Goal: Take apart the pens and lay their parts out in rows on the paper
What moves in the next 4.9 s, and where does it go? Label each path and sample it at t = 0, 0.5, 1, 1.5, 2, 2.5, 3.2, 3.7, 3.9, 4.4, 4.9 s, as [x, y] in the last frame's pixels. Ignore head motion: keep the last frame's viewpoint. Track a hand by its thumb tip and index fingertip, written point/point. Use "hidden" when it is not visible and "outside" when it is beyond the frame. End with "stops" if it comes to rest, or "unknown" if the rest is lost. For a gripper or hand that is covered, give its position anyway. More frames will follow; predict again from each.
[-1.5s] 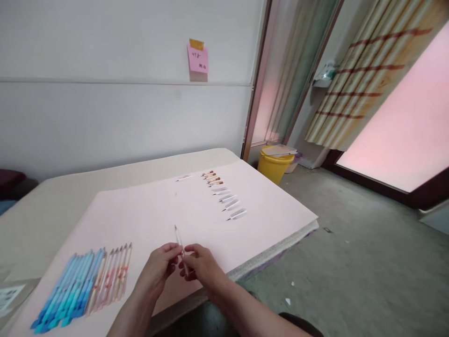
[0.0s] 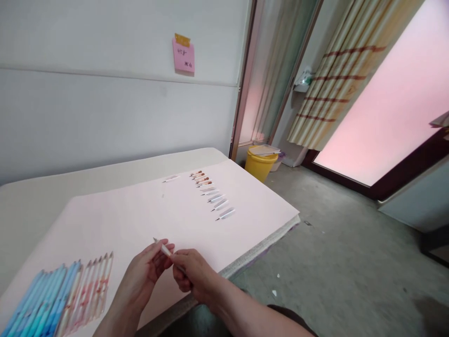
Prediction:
left hand: [163, 244]/[167, 241] [165, 245]/[169, 243] [160, 245]/[160, 247] [161, 246]/[163, 246] [161, 246]/[165, 244] [158, 246]/[162, 244] stops
right hand: [173, 257]/[175, 265] [173, 263]/[172, 268] [169, 261]/[167, 264] [171, 259]/[166, 273] [173, 258]/[169, 272] [172, 257]/[166, 273] [176, 250]/[171, 263] [176, 251]/[168, 266] [173, 259]/[169, 267] [176, 253]/[171, 265] [173, 254]/[168, 269]

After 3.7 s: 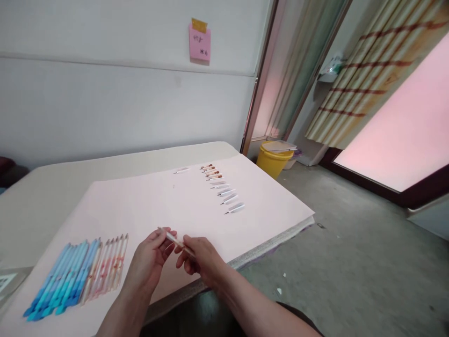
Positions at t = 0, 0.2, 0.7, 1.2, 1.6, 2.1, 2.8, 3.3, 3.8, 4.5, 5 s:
left hand: [168, 231]/[169, 231] [169, 231]/[170, 231] [171, 232]/[170, 234] [170, 232]/[170, 233] [169, 232]/[170, 233] [166, 233]/[168, 232] [160, 231]/[162, 231] [153, 231]/[154, 230] [150, 234]/[148, 231] [170, 235]/[171, 233] [178, 239]/[178, 235]
right hand: [185, 238]/[178, 252] [182, 246]/[179, 253] [185, 241]/[180, 251] [183, 241]/[177, 254] [183, 243]/[178, 254] [181, 253]/[183, 248] [181, 258]/[174, 256] [185, 257]/[183, 259] [187, 251]/[185, 255] [192, 244]/[190, 251] [189, 242]/[188, 253]

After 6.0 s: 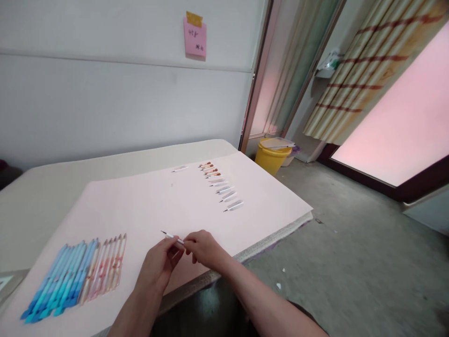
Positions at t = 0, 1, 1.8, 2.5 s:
left hand: [178, 237]/[175, 238] [187, 241]/[185, 240] [187, 240]/[185, 237] [183, 237]/[180, 237]

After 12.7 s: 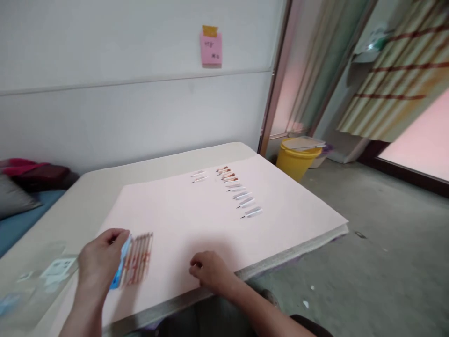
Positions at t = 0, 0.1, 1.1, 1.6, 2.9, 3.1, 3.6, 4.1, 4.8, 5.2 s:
pale pink patterned pen: [148, 256] [148, 256] [173, 244] [188, 236] [198, 235] stops
right hand: [194, 270]/[189, 269] [194, 269]/[189, 269] [196, 266]/[192, 266] [199, 238]/[194, 247] [202, 240]/[199, 249] stops

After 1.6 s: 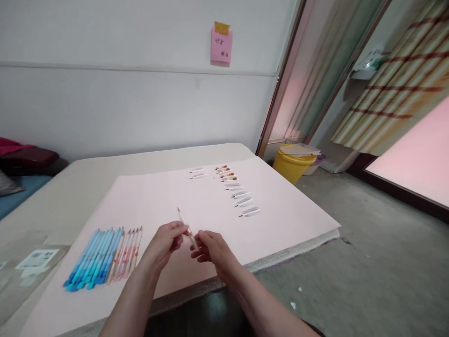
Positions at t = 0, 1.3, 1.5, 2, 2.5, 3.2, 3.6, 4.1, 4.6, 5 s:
pale pink patterned pen: [188, 229] [199, 229] [199, 230] [197, 232] [199, 231] [199, 232] [198, 231] [193, 233] [196, 230] [209, 224]
left hand: [187, 226]/[187, 234] [191, 220]/[193, 215] [192, 220]/[193, 215] [191, 220]/[189, 223] [190, 220]/[192, 219] [191, 221]/[193, 220] [189, 221]/[193, 218] [181, 217]/[178, 219] [180, 218]/[176, 221] [177, 219]/[174, 222]
right hand: [199, 233]/[193, 242] [202, 235]/[199, 244] [203, 236]/[199, 244] [201, 236]/[199, 247] [203, 237]/[200, 245] [202, 236]/[200, 245] [202, 236]/[200, 246] [200, 241]/[199, 250] [208, 228]/[211, 235] [221, 227]/[222, 228]

